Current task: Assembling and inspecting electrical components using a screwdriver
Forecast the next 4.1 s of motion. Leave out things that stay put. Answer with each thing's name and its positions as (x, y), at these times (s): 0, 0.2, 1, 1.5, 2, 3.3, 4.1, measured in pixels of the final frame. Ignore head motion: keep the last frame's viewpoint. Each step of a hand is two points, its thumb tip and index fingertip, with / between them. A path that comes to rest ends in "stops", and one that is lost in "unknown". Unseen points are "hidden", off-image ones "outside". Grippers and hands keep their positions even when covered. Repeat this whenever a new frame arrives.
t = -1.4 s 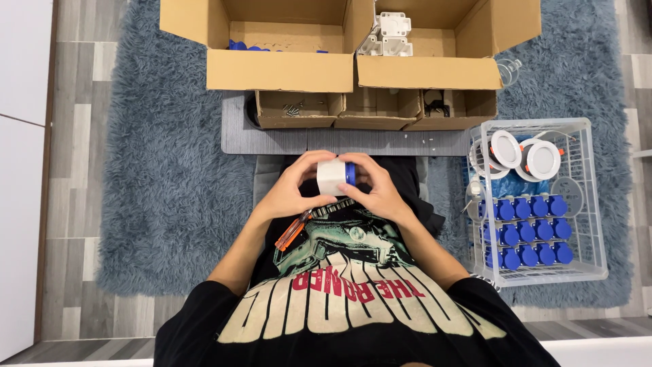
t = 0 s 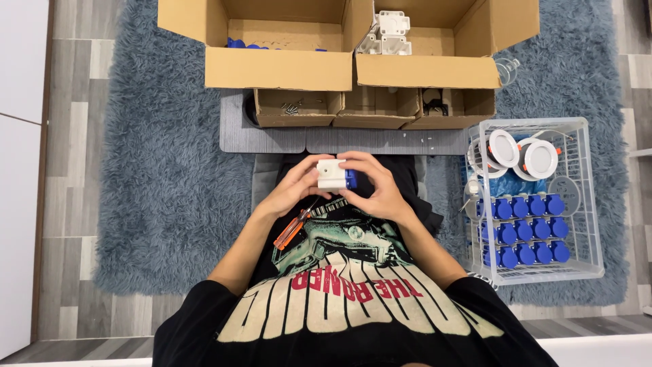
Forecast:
left hand: (317, 170)/(331, 156) (325, 176)/(331, 157) (332, 188)/(330, 151) (330, 183)/(331, 156) (339, 194)/(339, 157) (342, 199)/(339, 159) (337, 184)/(339, 155)
right hand: (338, 192)/(338, 164) (336, 193)/(337, 160) (342, 188)/(348, 153) (343, 186)/(345, 154) (348, 180)/(350, 148) (358, 173)/(352, 147) (346, 194)/(349, 160)

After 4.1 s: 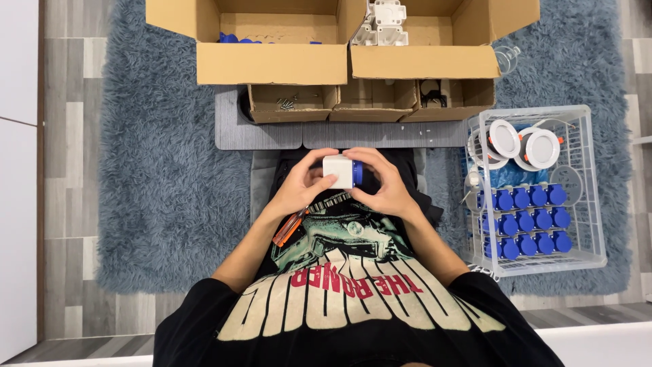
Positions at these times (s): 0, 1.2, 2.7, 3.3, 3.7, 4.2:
assembled white socket with blue cap: (341, 171) (340, 171) (343, 168) (346, 171) (370, 180) hidden
left hand: (335, 179)/(336, 150) (330, 176)/(334, 153) (337, 187)/(334, 148) (342, 193)/(342, 163) (350, 192)/(353, 170) (348, 192)/(354, 177)
right hand: (344, 189)/(346, 155) (342, 191)/(345, 155) (347, 186)/(351, 149) (360, 175)/(352, 150) (380, 185)/(386, 156) (527, 204)/(537, 214)

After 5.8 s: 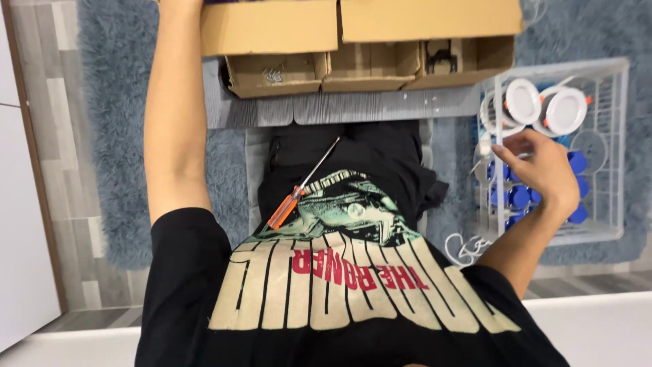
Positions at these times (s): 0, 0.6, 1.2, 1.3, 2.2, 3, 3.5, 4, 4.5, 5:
blue socket cover with black terminal back: hidden hidden outside outside (299, 118) (324, 115) (323, 111) stops
thin black rubber gasket: hidden hidden hidden hidden hidden (434, 56) (446, 57) (410, 83) (338, 129) (335, 124)
right hand: (498, 150)/(510, 148) (433, 62)/(432, 62) (433, 48)/(439, 46) (438, 55)/(441, 48) (441, 64)/(455, 57) (446, 53)/(444, 44) (458, 56)/(459, 49) (425, 84)/(423, 77) (344, 128)/(342, 127) (348, 127)/(348, 125)

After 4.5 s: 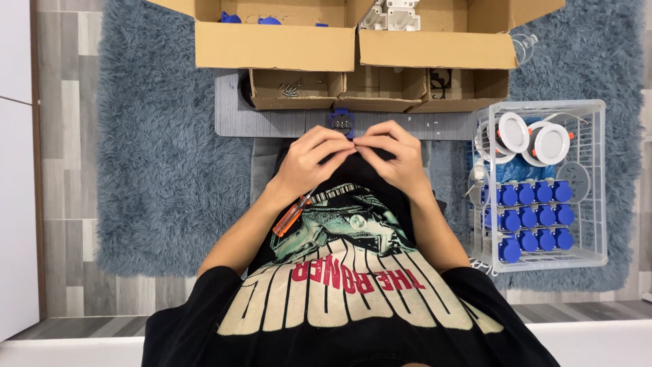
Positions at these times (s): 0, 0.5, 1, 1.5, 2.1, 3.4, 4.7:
thin black rubber gasket: (354, 145) (350, 141) (344, 128) (345, 125) (345, 126) (346, 125) (341, 128)
left hand: (349, 147)/(353, 146) (336, 143)/(339, 145) (332, 131)/(336, 132) (333, 132)/(336, 132) (336, 133)/(338, 132) (338, 141)/(334, 136) (339, 145)/(329, 117)
right hand: (359, 145)/(357, 143) (361, 144)/(362, 142) (357, 133)/(355, 130) (357, 129)/(356, 128) (357, 131)/(355, 131) (358, 136)/(354, 134) (353, 144)/(352, 139)

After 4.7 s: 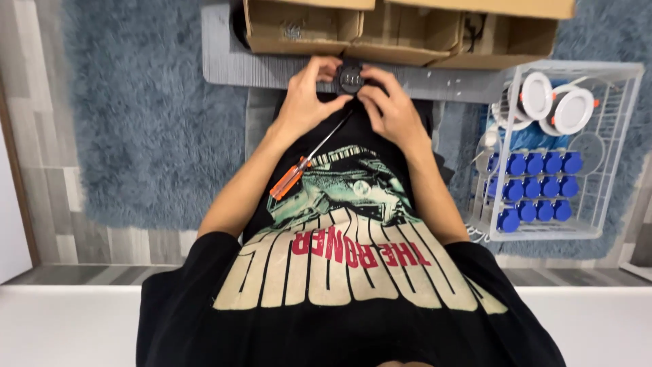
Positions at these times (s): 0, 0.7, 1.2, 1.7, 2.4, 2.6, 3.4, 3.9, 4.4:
blue socket cover with black terminal back: (349, 79) (352, 78) (355, 77) (360, 96) (361, 102) (360, 104) (360, 103) (356, 104) (351, 100)
thin black rubber gasket: (349, 79) (352, 78) (355, 76) (361, 87) (363, 93) (361, 93) (361, 94) (357, 94) (352, 92)
left hand: (346, 99)/(337, 64) (347, 100)/(334, 65) (347, 100)/(336, 63) (352, 112)/(356, 81) (352, 100)/(355, 90) (349, 99)/(353, 92) (358, 120)/(355, 85) (352, 124)/(349, 85) (348, 124)/(337, 88)
right hand: (362, 100)/(361, 94) (368, 97)/(364, 90) (368, 93)/(367, 92) (376, 88)/(373, 82) (375, 92)/(376, 88) (373, 94)/(375, 90) (376, 93)/(378, 90) (373, 98)/(375, 90) (391, 57)/(393, 49)

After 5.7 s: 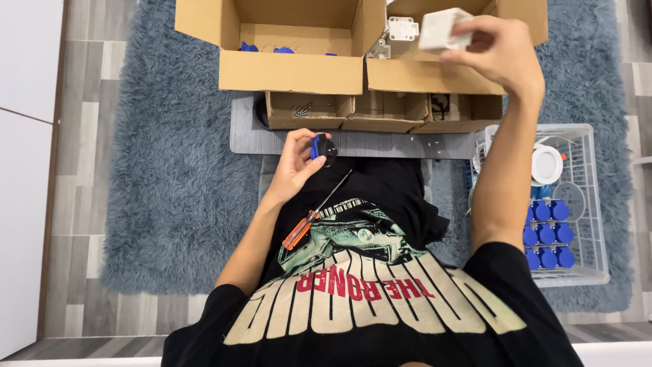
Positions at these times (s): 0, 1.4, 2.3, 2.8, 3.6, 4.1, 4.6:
blue socket cover with black terminal back: (323, 150) (352, 167) (345, 164) (319, 152) (318, 155) (324, 158) (327, 161)
white plastic socket housing: (444, 30) (353, 168) (344, 156) (324, 148) (323, 151) (328, 154) (331, 157)
left hand: (323, 165)/(313, 136) (355, 181)/(356, 152) (352, 180)/(348, 139) (332, 156)/(331, 134) (331, 156)/(329, 139) (335, 159)/(332, 141) (338, 162)/(335, 144)
right hand: (444, 57)/(455, 33) (352, 178)/(358, 147) (345, 175)/(353, 147) (363, 129)/(367, 114) (363, 110)/(369, 112) (371, 93)/(392, 111) (352, 99)/(367, 97)

